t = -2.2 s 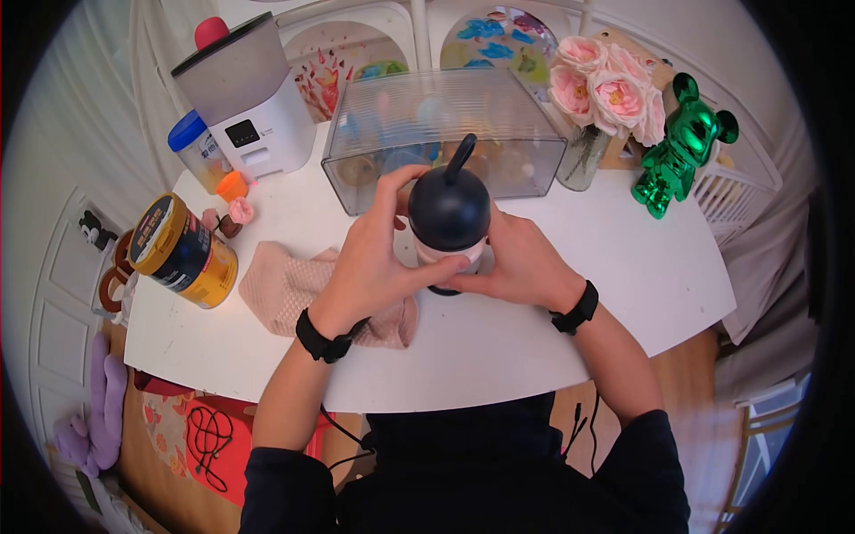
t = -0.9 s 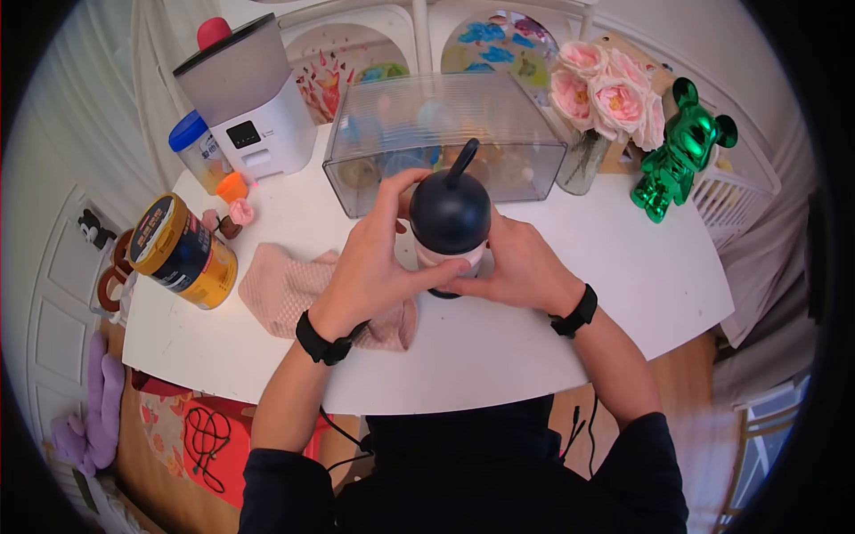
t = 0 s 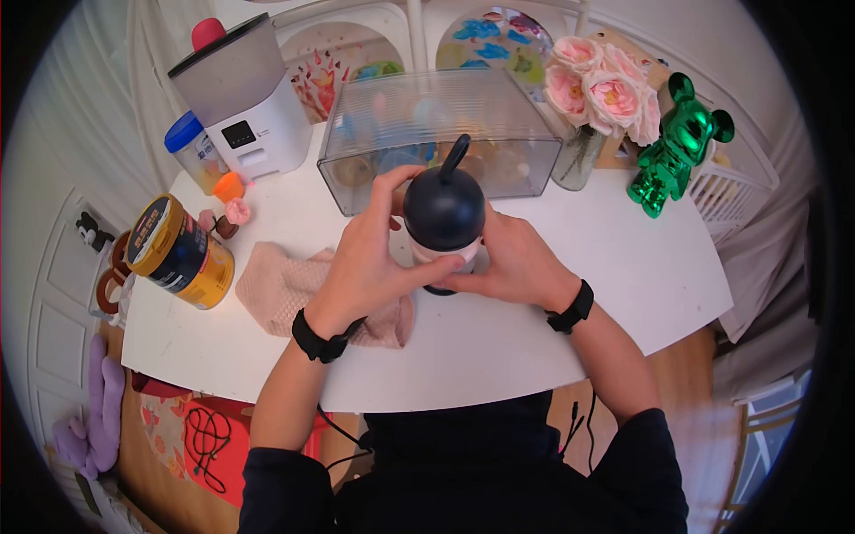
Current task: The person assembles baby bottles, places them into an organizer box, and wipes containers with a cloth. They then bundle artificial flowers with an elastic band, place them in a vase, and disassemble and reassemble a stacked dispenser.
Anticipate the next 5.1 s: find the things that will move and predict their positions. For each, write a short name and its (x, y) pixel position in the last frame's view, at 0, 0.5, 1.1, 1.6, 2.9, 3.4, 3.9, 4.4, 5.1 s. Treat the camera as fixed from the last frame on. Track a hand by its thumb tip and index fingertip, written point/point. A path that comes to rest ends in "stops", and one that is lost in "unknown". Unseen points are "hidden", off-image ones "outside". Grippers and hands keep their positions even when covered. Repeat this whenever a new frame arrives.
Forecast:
stacked dispenser with black domed lid: (444, 243) (443, 243) (443, 243) (440, 240) (441, 239) (441, 239) (440, 239) (407, 226) (281, 165)
left hand: (453, 262)/(417, 169) (453, 262)/(415, 169) (455, 261)/(415, 168) (457, 258)/(408, 170) (405, 206)/(404, 181) (401, 207)/(402, 184) (397, 204)/(398, 181) (418, 232)/(367, 152) (287, 141)/(243, 138)
right hand: (440, 281)/(454, 193) (439, 280)/(455, 194) (440, 280)/(457, 192) (443, 276)/(470, 164) (442, 270)/(469, 161) (443, 271)/(469, 162) (443, 270)/(467, 161) (443, 268)/(460, 163) (474, 227)/(481, 222)

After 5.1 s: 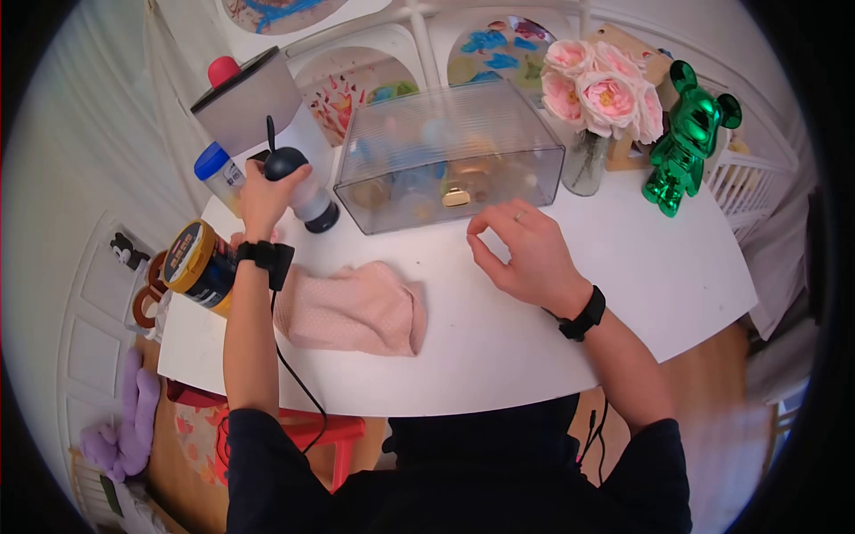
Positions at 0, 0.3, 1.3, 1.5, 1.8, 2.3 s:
pink cloth: (351, 308) (351, 308) (351, 308) (355, 308) (346, 297) (403, 297)
left hand: (307, 167)/(267, 166) (312, 161)/(259, 167) (291, 203)/(264, 200) (348, 311)/(329, 277) (347, 306)/(339, 280) (394, 295)/(406, 267)

